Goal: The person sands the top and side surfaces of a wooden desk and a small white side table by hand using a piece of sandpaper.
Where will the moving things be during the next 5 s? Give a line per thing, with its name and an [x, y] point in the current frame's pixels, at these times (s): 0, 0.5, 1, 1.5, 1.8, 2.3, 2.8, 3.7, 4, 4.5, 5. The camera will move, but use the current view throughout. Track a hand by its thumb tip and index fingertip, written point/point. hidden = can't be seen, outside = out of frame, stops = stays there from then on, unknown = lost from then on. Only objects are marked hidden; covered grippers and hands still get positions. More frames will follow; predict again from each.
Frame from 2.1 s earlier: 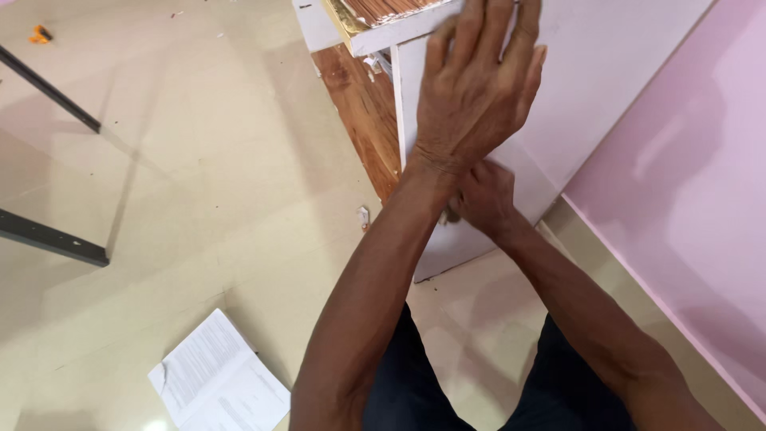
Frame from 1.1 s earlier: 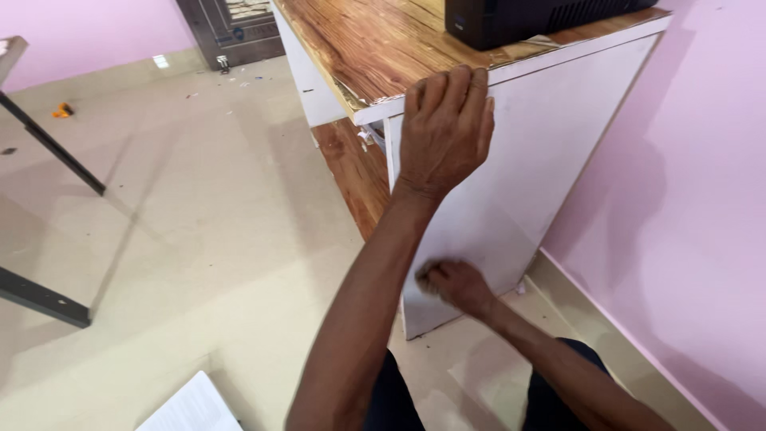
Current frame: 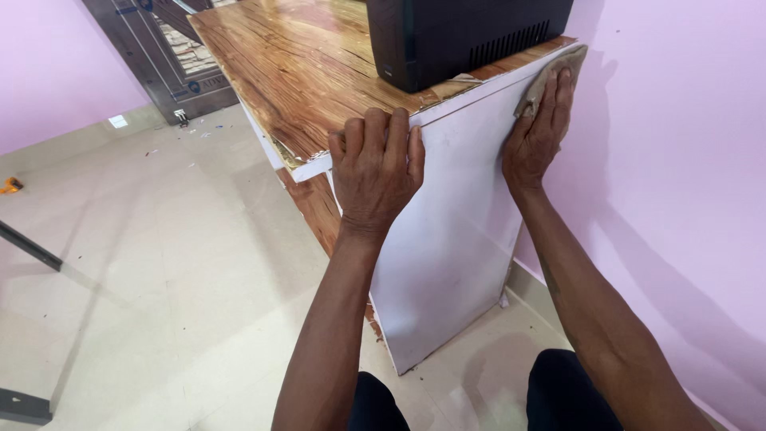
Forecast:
brown sandpaper piece: [551, 79] [498, 133] [511, 234] [462, 179] [526, 197] [492, 301] [503, 288] [465, 281] [421, 273] [531, 243] [458, 249]
left hand: [413, 123]/[397, 116] [423, 133]/[405, 115] [420, 146]/[400, 125] [416, 150]/[401, 124] [415, 152]/[401, 128] [439, 150]/[421, 124] [438, 150]/[416, 123] [438, 149]/[418, 123] [443, 154]/[424, 126] [446, 149]/[424, 120] [436, 140]/[422, 111]
right hand: [534, 105]/[552, 73] [473, 165]/[485, 132] [493, 236]/[522, 221] [444, 203]/[470, 172] [518, 201]/[543, 186] [512, 279]/[505, 276] [528, 265]/[528, 266] [471, 273]/[490, 267] [421, 284]/[433, 259] [533, 248]/[556, 234] [452, 250]/[479, 230]

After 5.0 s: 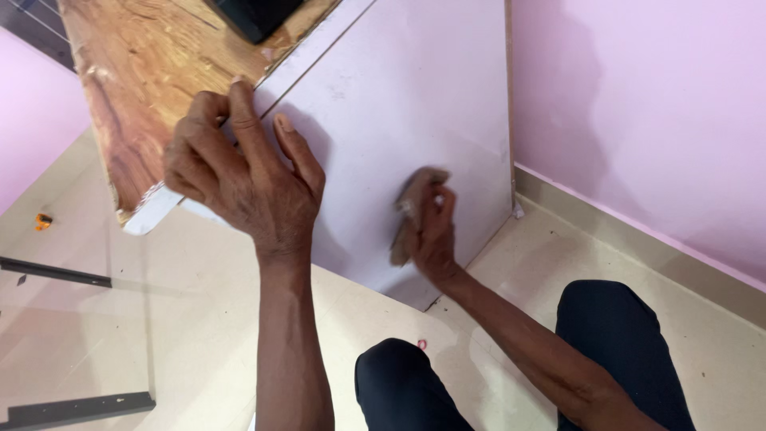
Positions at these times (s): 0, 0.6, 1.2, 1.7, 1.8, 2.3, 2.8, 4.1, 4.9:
brown sandpaper piece: [413, 211] [323, 163] [440, 264] [423, 286] [425, 284] [459, 255] [506, 188] [400, 218] [415, 314]
left hand: [272, 119]/[241, 89] [298, 130]/[273, 106] unknown
right hand: [407, 214]/[429, 182] [301, 179]/[308, 140] [434, 281]/[417, 281] [421, 293]/[407, 292] [426, 291]/[414, 289] [452, 267]/[443, 263] [502, 182]/[508, 181] [414, 236]/[400, 205] [416, 293]/[422, 262]

